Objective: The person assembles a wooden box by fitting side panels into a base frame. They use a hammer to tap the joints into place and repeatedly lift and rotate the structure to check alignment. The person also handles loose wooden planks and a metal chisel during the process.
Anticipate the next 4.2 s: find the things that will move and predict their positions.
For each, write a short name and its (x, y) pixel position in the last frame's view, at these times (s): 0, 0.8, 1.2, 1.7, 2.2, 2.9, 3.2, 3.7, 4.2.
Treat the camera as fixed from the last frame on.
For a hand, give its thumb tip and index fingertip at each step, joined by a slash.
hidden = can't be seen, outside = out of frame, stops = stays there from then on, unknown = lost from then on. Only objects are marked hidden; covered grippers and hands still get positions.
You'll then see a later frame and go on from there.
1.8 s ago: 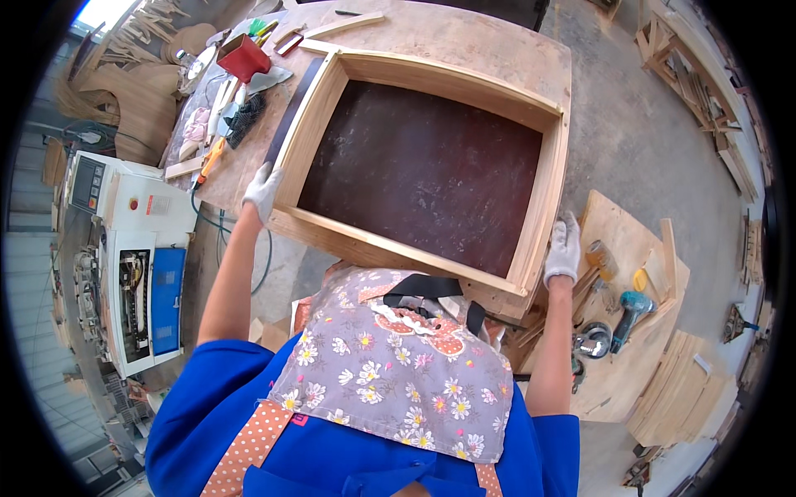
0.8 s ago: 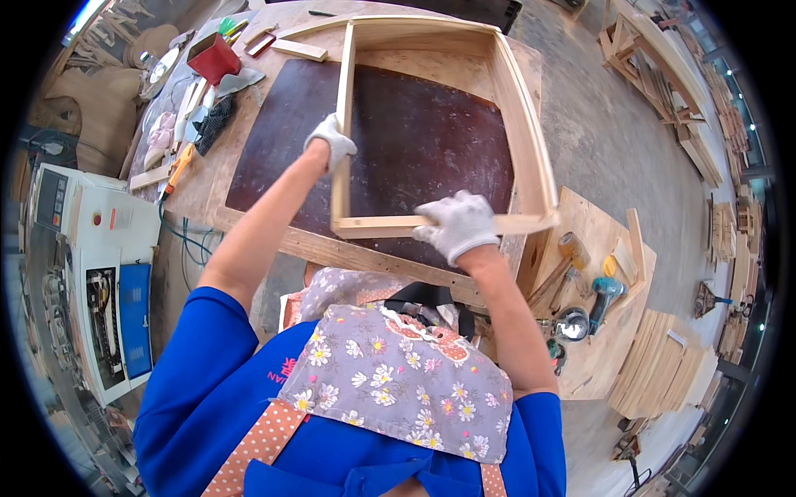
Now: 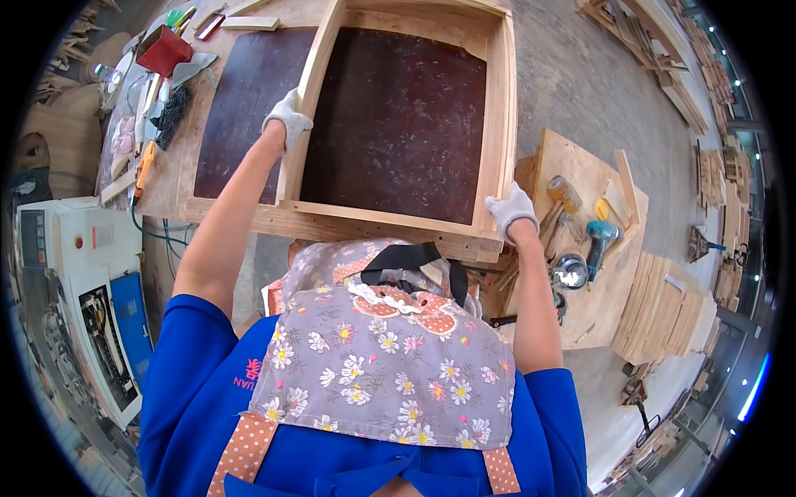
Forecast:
rectangular wooden box frame: (398, 118) (406, 116) (406, 116) (406, 116) (404, 117) (402, 115) (402, 115) (383, 69) (363, 113)
left hand: (309, 125)/(299, 91) (280, 87)/(298, 100) (301, 111)/(303, 120) (297, 113)/(295, 118) (301, 119)/(294, 121) (288, 143)/(298, 153) (294, 227)/(305, 229) (298, 127)/(275, 115) (234, 132)/(229, 101)
right hand: (489, 200)/(504, 190) (495, 216)/(490, 220) (490, 219)/(486, 222) (490, 218)/(488, 221) (493, 162)/(517, 159) (516, 171)/(527, 163) (513, 173)/(498, 158) (388, 161)/(393, 148) (468, 211)/(464, 195)

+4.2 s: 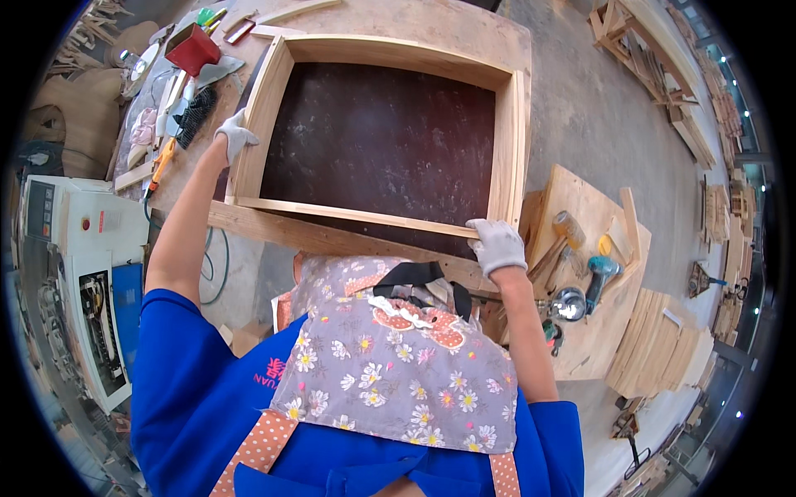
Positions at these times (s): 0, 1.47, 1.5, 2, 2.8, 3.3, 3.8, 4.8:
rectangular wooden box frame: (383, 137) (403, 151) (403, 151) (403, 151) (403, 151) (403, 151) (393, 156) (413, 149)
left hand: (257, 140)/(254, 109) (239, 106)/(248, 116) (239, 105)/(248, 116) (235, 115)/(233, 127) (201, 141)/(220, 154) (206, 162)/(231, 169) (204, 167)/(226, 169) (391, 251)/(396, 214)
right hand: (476, 240)/(473, 225) (490, 208)/(508, 200) (489, 209)/(507, 200) (496, 218)/(498, 223) (529, 210)/(522, 208) (544, 78)/(522, 86) (517, 74)/(499, 89) (507, 223)/(503, 227)

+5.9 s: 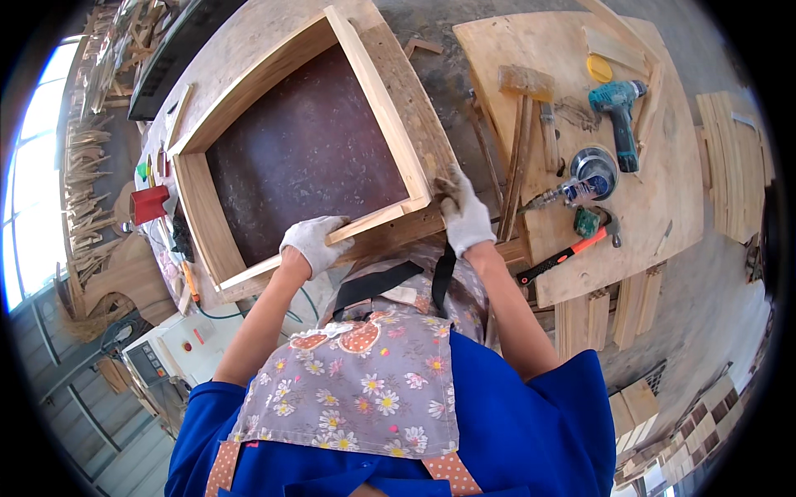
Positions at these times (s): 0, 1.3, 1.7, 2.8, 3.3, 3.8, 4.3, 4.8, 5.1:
rectangular wooden box frame: (298, 152) (294, 169) (294, 169) (297, 164) (294, 108) (312, 128) stops
left hand: (349, 240)/(344, 222) (212, 208)/(209, 196) (211, 259)/(202, 262) (269, 253)/(294, 256) (276, 183)/(260, 176) (246, 191)/(240, 170) (248, 194)/(242, 175) stops
right hand: (449, 200)/(453, 168) (471, 149)/(470, 133) (401, 78)/(406, 46) (417, 106)/(415, 113) (367, 185)/(363, 172) (421, 153)/(440, 124) (421, 168)/(438, 146) (430, 174)/(443, 154) (428, 179)/(443, 155)

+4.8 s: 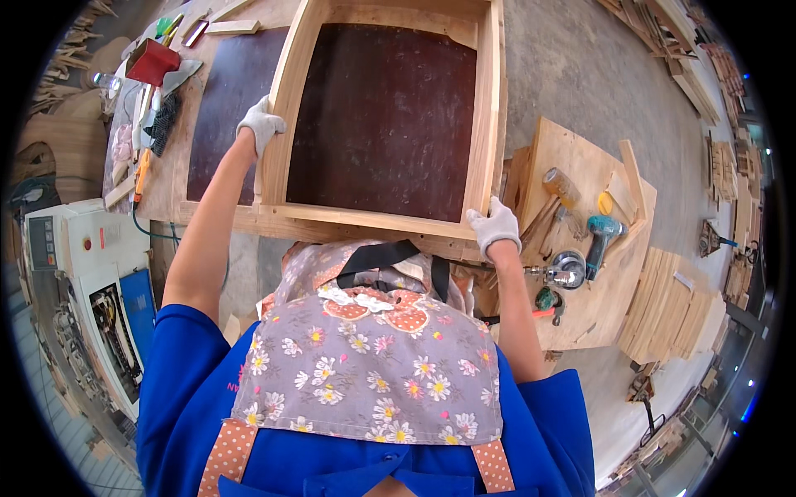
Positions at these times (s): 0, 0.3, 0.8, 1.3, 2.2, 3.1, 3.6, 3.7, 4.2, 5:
rectangular wooden box frame: (383, 112) (381, 111) (378, 112) (378, 112) (380, 115) (382, 110) (349, 80) (349, 95) (346, 124) (353, 117)
left hand: (280, 127)/(283, 104) (282, 123)/(282, 102) (238, 77)/(258, 94) (264, 91)/(290, 106) (256, 165)/(270, 164) (292, 217)/(301, 219) (246, 151)/(233, 134) (229, 151)/(221, 128) (223, 129)/(225, 104) (204, 117)/(215, 111)
right hand: (472, 212)/(484, 201) (468, 215)/(482, 202) (507, 229)/(507, 223) (500, 226)/(505, 217) (469, 166)/(486, 170) (491, 152)/(481, 148) (340, 181)/(341, 165) (357, 186)/(354, 173) (444, 229)/(437, 213) (527, 203)/(529, 194)

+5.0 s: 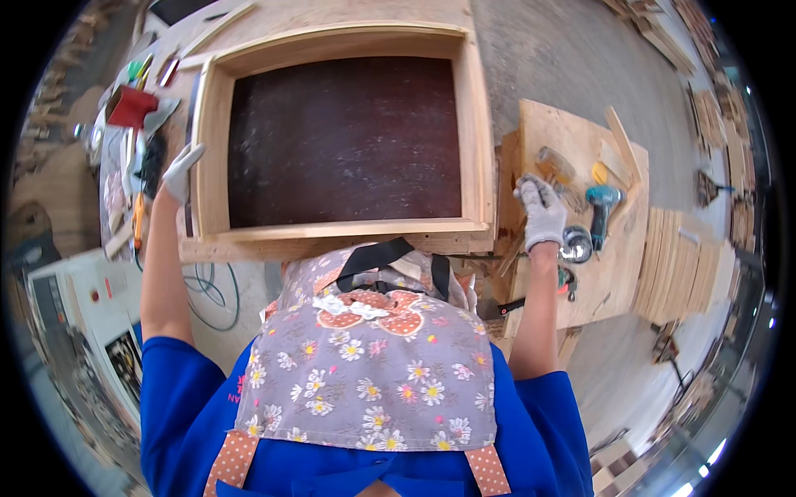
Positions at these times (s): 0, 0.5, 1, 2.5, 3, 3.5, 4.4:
rectangular wooden box frame: (342, 134) (342, 134) (342, 134) (323, 137) stops
left hand: (193, 151)/(203, 144) (182, 154)/(196, 157) (190, 158)/(194, 161) (215, 237)/(213, 235) (218, 223)/(225, 228) (220, 227)/(215, 227) (218, 228)/(213, 230)
right hand: (525, 187)/(525, 177) (490, 195)/(480, 202) (485, 199)/(477, 205) (492, 160)/(477, 152) (492, 160)/(478, 153) (494, 162)/(478, 153) (425, 233)/(418, 213)

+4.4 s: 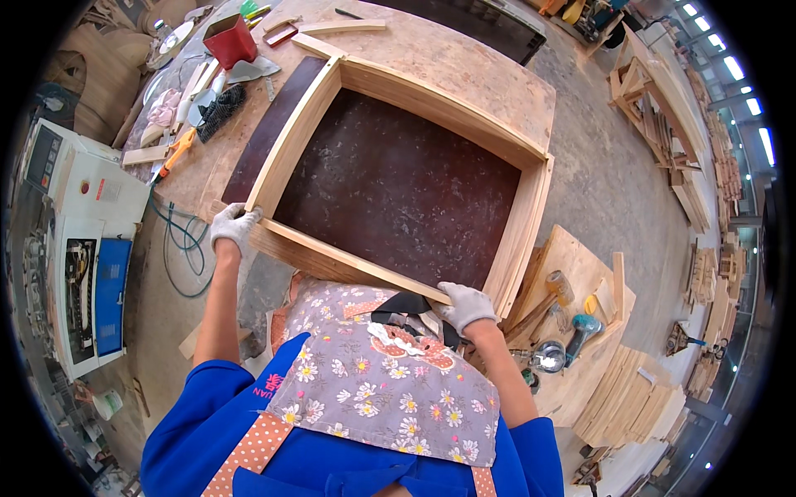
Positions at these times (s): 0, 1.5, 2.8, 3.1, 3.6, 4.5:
rectangular wooden box frame: (399, 184) (595, 96) (619, 133) (590, 134) (602, 115) (624, 128)
flat metal chisel: (544, 322) (544, 322) (544, 322) (544, 322) (539, 317) (528, 264)
left hand: (258, 210)/(250, 208) (618, 121)/(660, 53) (680, 184)/(716, 183) (681, 156)/(719, 144) (666, 115)/(706, 113) (515, 299)/(511, 287)
right hand: (443, 305)/(443, 286) (754, 180)/(728, 133) (729, 210)/(722, 160) (722, 282)/(719, 245) (530, 320)/(539, 323) (497, 299)/(512, 290)

